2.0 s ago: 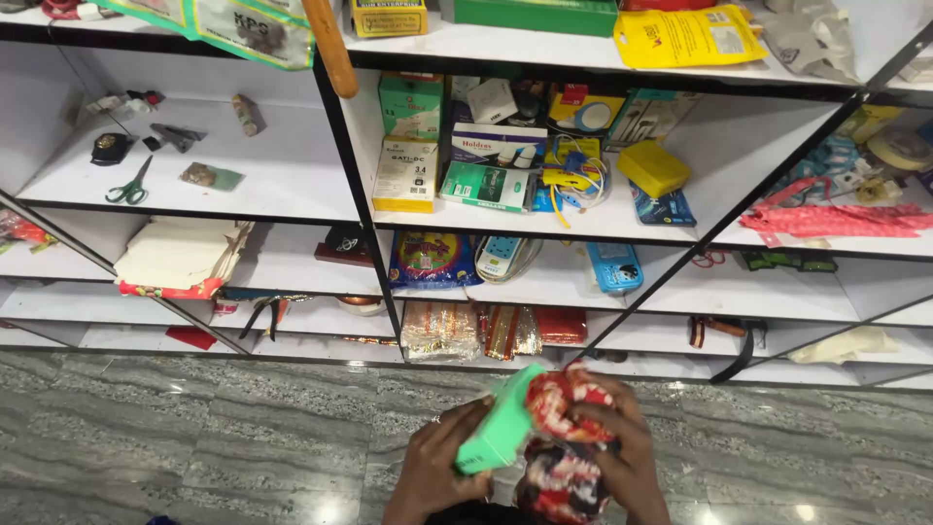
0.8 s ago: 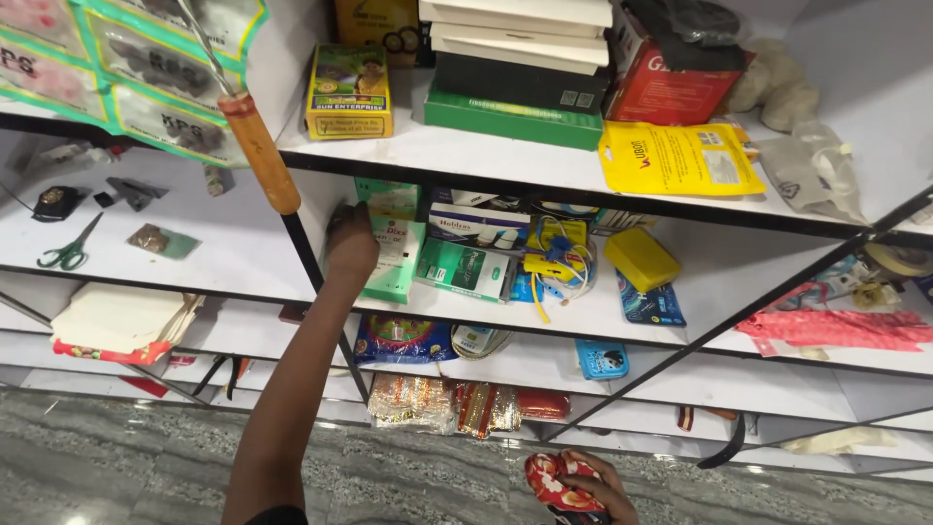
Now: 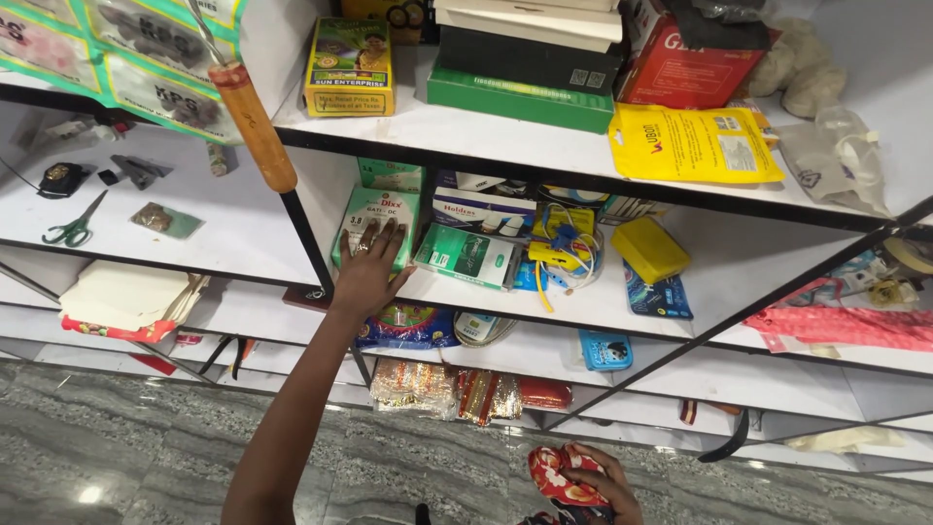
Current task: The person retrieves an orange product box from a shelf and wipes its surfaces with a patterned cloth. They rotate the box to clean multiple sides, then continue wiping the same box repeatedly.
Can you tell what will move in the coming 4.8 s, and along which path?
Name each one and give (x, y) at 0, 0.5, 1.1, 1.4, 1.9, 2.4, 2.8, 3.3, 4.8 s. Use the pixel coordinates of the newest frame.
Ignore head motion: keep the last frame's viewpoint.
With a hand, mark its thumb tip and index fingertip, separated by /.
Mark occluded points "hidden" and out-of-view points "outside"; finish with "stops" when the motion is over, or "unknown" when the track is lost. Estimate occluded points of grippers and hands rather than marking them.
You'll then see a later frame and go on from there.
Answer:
orange USB cable box: hidden hidden hidden hidden hidden (487, 239) (514, 429) (497, 518) outside
red floral patterned cloth: (567, 480) (566, 488) (576, 493) (596, 494) (596, 497) (594, 487) (546, 456) outside outside
left hand: (411, 266)/(400, 227) (414, 261)/(402, 222) (403, 181)/(393, 145) (402, 182)/(392, 138) (418, 144)/(400, 119) (480, 264)/(460, 231) (484, 423)/(509, 410) (487, 518)/(496, 465) outside/(477, 514)
right hand: (576, 498)/(568, 471) (590, 524)/(567, 478) (584, 508)/(581, 487) (604, 509)/(600, 488) (604, 507)/(601, 494) (598, 501)/(594, 480) (562, 482)/(553, 431) outside outside

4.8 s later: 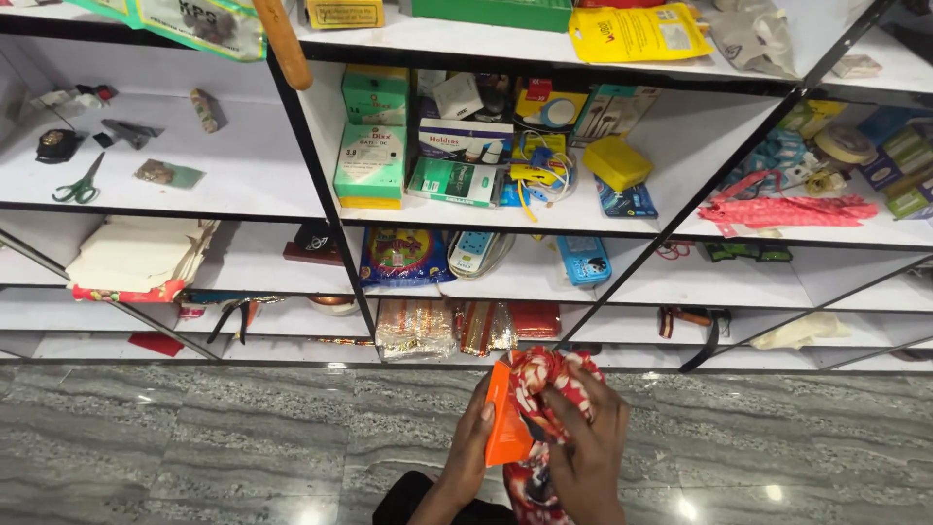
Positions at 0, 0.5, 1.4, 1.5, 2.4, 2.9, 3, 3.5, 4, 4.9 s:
orange USB cable box: (504, 413) (487, 406) (510, 416) (511, 415) (515, 420) (510, 420) (510, 421) (496, 392) (508, 385) (513, 410)
red floral patterned cloth: (547, 419) (528, 416) (548, 427) (548, 424) (554, 428) (548, 431) (547, 432) (525, 441) (523, 452) (539, 430)
left hand: (488, 405)/(500, 370) (460, 403)/(469, 369) (502, 416)/(509, 371) (503, 414)/(505, 373) (503, 429)/(511, 380) (507, 424)/(512, 376) (507, 426)/(512, 377) (478, 405)/(483, 363) (483, 402)/(487, 368) (498, 415)/(502, 377)
right hand: (561, 432)/(549, 390) (542, 429)/(535, 388) (563, 428)/(566, 376) (560, 434)/(559, 386) (572, 432)/(576, 385) (563, 445)/(562, 398) (563, 443)/(561, 396) (527, 475)/(516, 438) (533, 488)/(513, 454) (544, 453)/(539, 422)

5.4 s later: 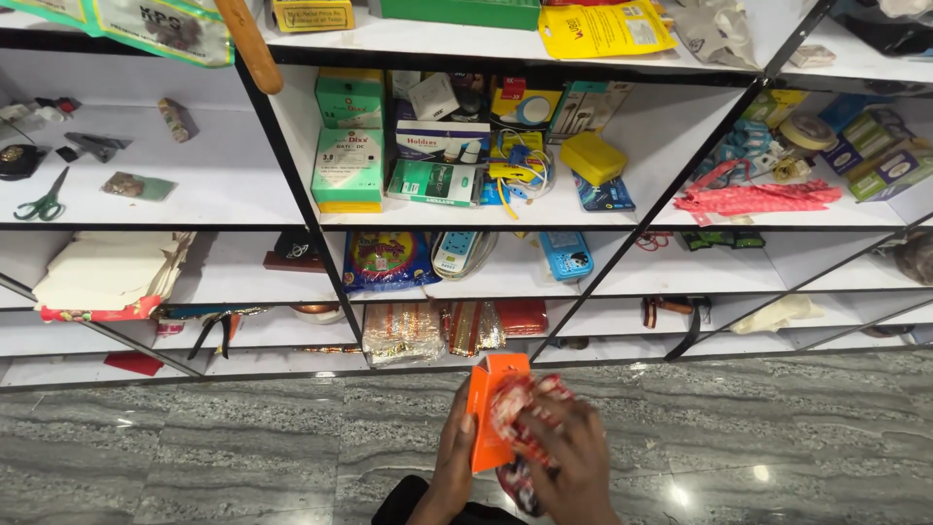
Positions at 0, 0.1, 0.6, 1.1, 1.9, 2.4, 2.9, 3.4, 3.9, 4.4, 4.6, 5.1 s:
orange USB cable box: (494, 411) (486, 391) (498, 419) (490, 410) (476, 403) (479, 397) (479, 408) (483, 402) (479, 404) (484, 403) (495, 414) (498, 423)
red floral patterned cloth: (525, 426) (509, 448) (545, 415) (529, 435) (516, 448) (511, 457) (499, 475) (506, 466) (504, 471) (508, 471) (529, 448) (559, 430)
left hand: (466, 416)/(475, 376) (454, 417)/(465, 374) (505, 444)/(495, 384) (493, 433)/(478, 375) (445, 391)/(473, 374) (450, 386)/(480, 379) (456, 396)/(483, 377) (463, 397)/(479, 378) (456, 392)/(474, 380) (464, 395)/(479, 378) (480, 401)/(492, 382) (484, 420)/(509, 387)
right hand: (532, 448)/(527, 417) (512, 488)/(500, 458) (563, 413)/(550, 376) (543, 455)/(531, 432) (535, 479)/(518, 454) (529, 485)/(511, 466) outside/(495, 492) (525, 500)/(504, 476) (513, 497)/(501, 483) (533, 498)/(512, 476) (553, 460)/(534, 429) (582, 429)/(587, 393)

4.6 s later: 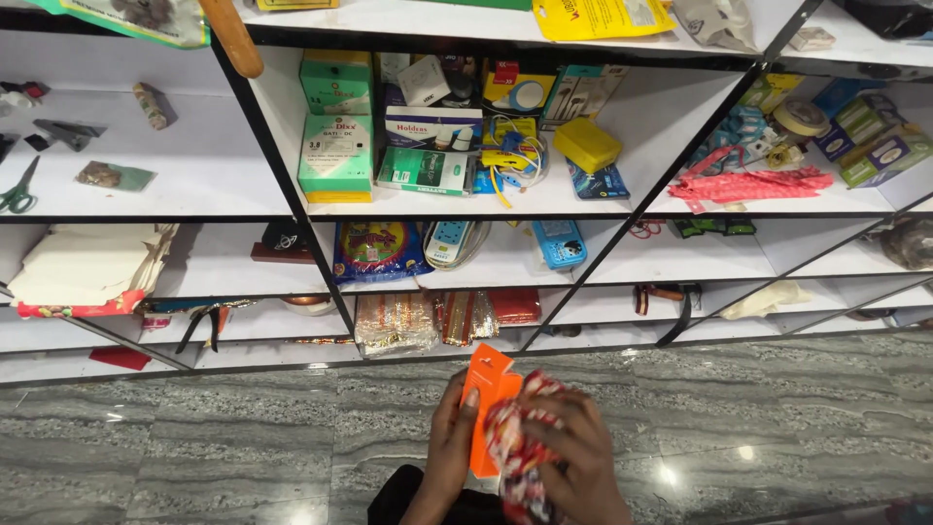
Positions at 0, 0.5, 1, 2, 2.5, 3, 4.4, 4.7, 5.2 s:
orange USB cable box: (488, 407) (492, 416) (487, 384) (493, 386) (488, 375) (484, 369) (475, 383) (475, 389) (482, 386)
red floral patterned cloth: (523, 442) (553, 421) (509, 440) (547, 428) (512, 430) (482, 441) (503, 431) (517, 430) (518, 437)
left hand: (473, 395)/(484, 374) (477, 414)/(502, 379) (455, 391)/(488, 378) (460, 383)/(491, 365) (459, 379)/(495, 366) (451, 381)/(486, 371) (442, 393)/(472, 372) (439, 390)/(471, 370) (447, 391)/(473, 368)
right hand: (547, 453)/(528, 423) (576, 420)/(581, 384) (523, 468)/(506, 439) (579, 421)/(571, 378) (522, 431)/(516, 397) (502, 472)/(490, 432) (515, 457)/(501, 422) (537, 448)/(528, 407) (542, 448)/(526, 415)

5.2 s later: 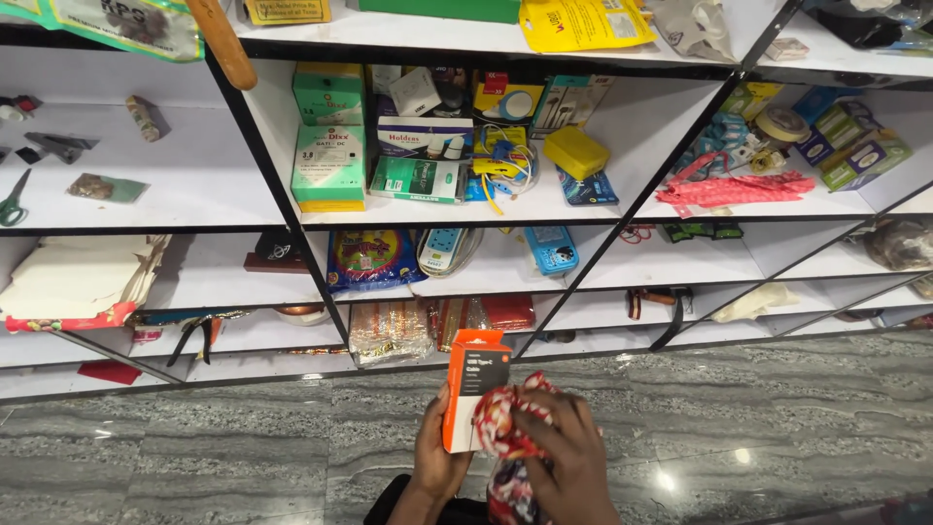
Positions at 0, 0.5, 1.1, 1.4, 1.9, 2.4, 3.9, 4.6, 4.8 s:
orange USB cable box: (475, 391) (480, 379) (473, 388) (468, 385) (466, 388) (477, 398) (476, 429) (476, 431) (479, 440)
red floral patterned cloth: (512, 439) (490, 441) (490, 459) (505, 437) (499, 448) (491, 451) (533, 431) (540, 444) (537, 443)
left hand: (441, 396)/(467, 374) (444, 394)/(480, 386) (441, 394)/(475, 378) (434, 390)/(465, 368) (434, 393)/(468, 383) (448, 406)/(482, 384) (472, 452)/(483, 393) (478, 474)/(480, 404) (479, 479)/(483, 408)
right hand: (535, 450)/(519, 417) (503, 464)/(487, 429) (509, 479)/(490, 452) (527, 456)/(509, 421) (519, 470)/(502, 432) (512, 470)/(492, 438) (564, 440)/(537, 417) (554, 450)/(538, 446) (547, 420)/(539, 410)

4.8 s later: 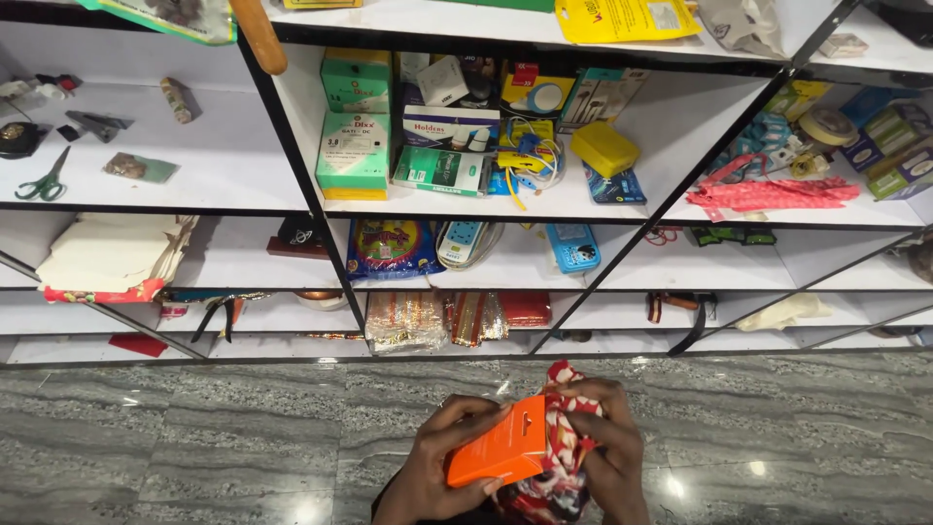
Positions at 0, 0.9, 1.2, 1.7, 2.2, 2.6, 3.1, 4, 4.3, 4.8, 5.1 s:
orange USB cable box: (499, 443) (502, 438) (504, 446) (508, 444) (506, 446) (503, 441) (507, 437) (517, 453) (535, 476) (519, 445) (493, 424)
red floral patterned cloth: (557, 451) (564, 446) (572, 448) (572, 452) (572, 452) (570, 449) (574, 449) (582, 455) (572, 406) (579, 442) (548, 460)
left hand: (497, 484)/(504, 411) (502, 480)/(504, 403) (502, 488)/(510, 411) (507, 488)/(510, 409) (503, 488)/(508, 412) (505, 478)/(506, 405) (510, 478)/(506, 404) (514, 499)/(521, 418) (531, 521)/(540, 439) (494, 444)/(518, 403) (467, 418)/(482, 380)
right hand: (568, 428)/(561, 417) (575, 438)/(568, 424) (583, 453)/(573, 450) (572, 450)/(568, 451) (574, 455)/(568, 454) (580, 462)/(568, 461) (581, 472)/(574, 455) (586, 472)/(582, 465) (569, 435)/(564, 419) (582, 429)/(580, 408) (563, 476)/(554, 470)

